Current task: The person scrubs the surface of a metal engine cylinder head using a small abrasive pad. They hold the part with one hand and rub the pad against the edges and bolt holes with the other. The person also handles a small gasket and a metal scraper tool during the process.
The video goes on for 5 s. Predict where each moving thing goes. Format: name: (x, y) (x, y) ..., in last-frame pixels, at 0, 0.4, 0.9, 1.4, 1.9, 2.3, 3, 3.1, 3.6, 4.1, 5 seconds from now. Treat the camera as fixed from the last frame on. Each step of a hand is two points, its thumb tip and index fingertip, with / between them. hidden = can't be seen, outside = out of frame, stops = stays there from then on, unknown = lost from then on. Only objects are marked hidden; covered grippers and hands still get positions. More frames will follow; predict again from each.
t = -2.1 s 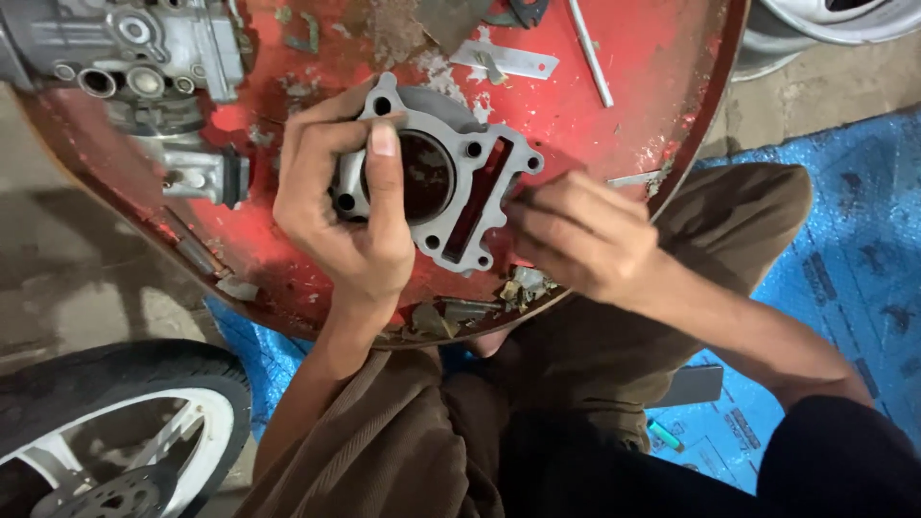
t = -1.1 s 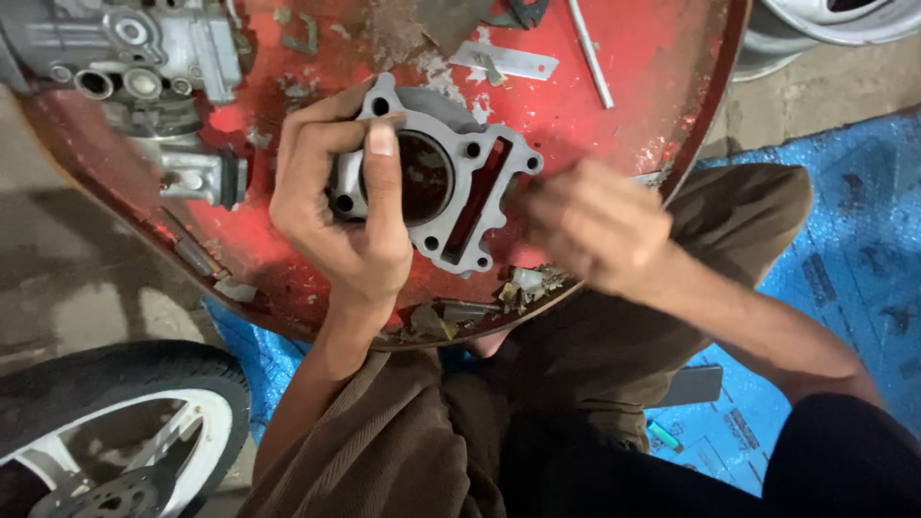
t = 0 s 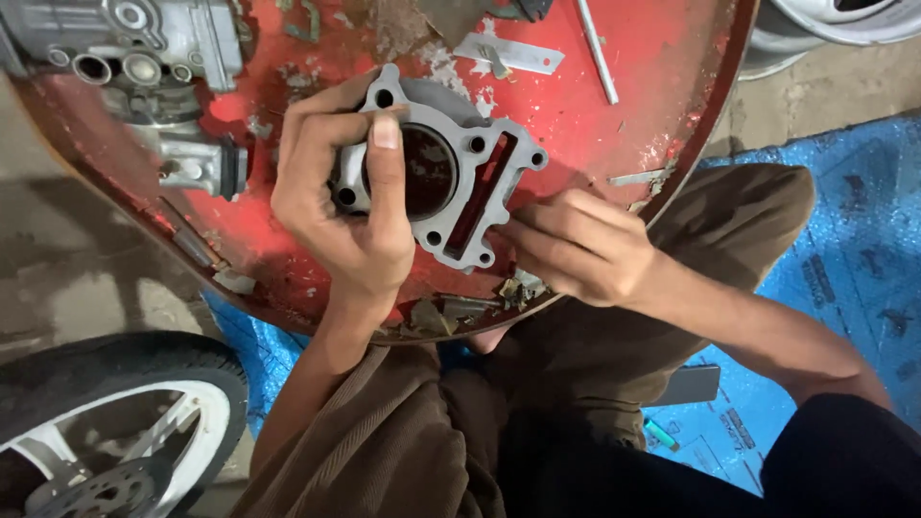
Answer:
grey metal engine cylinder block: (435, 170) (437, 167) (434, 166) (434, 164) (450, 162) (446, 154) (444, 163) (447, 168) (442, 171) (448, 160) (460, 167)
small dark grey abrasive pad: (501, 232) (518, 189) (513, 203) (515, 201) (632, 153) (612, 150) (617, 150) (621, 148) (623, 137) (631, 135) (545, 139)
left hand: (392, 131)/(398, 126) (393, 127)/(399, 121) (391, 130)/(395, 121) (388, 126)/(396, 120) (407, 124)/(411, 115) (405, 117)/(409, 112) (408, 130)/(421, 96) (435, 142)/(434, 97) (428, 241)/(444, 93) (469, 243)/(436, 66) (507, 256)/(460, 76)
right hand: (513, 241)/(508, 223) (528, 195)/(520, 191) (515, 221)/(514, 212) (498, 223)/(513, 220) (642, 158)/(650, 148) (607, 166)/(628, 150) (609, 159)/(648, 144) (617, 154)/(657, 142) (618, 143)/(651, 130) (627, 142)/(664, 128) (529, 154)/(562, 131)

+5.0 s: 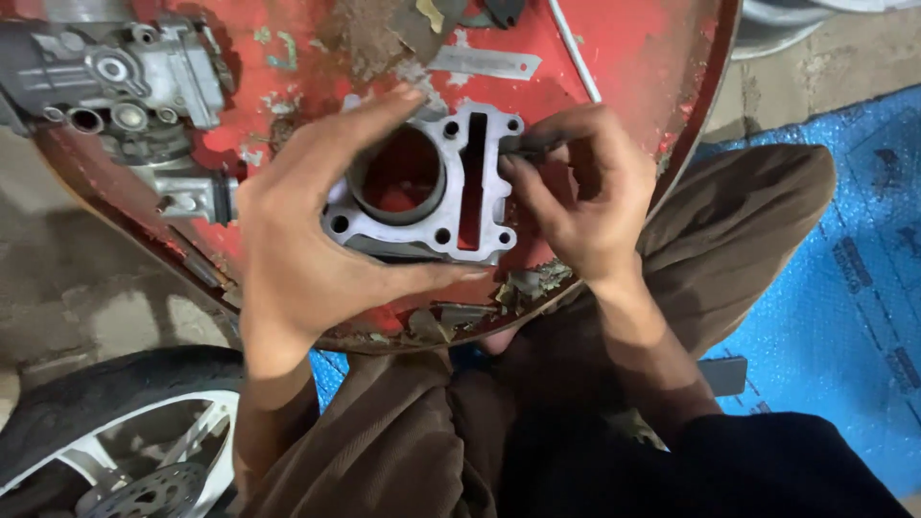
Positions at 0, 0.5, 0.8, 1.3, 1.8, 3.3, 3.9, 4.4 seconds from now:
grey metal engine cylinder block: (424, 184) (433, 174) (436, 175) (438, 168) (444, 166) (444, 151) (444, 153) (441, 172)
small dark grey abrasive pad: (522, 145) (545, 126) (549, 122) (547, 113) (545, 96) (546, 83) (549, 85) (599, 92)
left hand: (483, 268)/(413, 97) (474, 264)/(435, 66) (482, 263)/(446, 60) (486, 259)/(445, 56) (495, 247)/(448, 44) (492, 225)/(447, 34) (495, 228)/(458, 26) (486, 275)/(448, 87)
right hand: (508, 161)/(537, 137) (524, 148)/(533, 117) (526, 137)/(539, 123) (523, 114)/(536, 104) (526, 105)/(538, 103) (530, 92)/(535, 103) (530, 85)/(532, 104) (592, 114)/(598, 84)

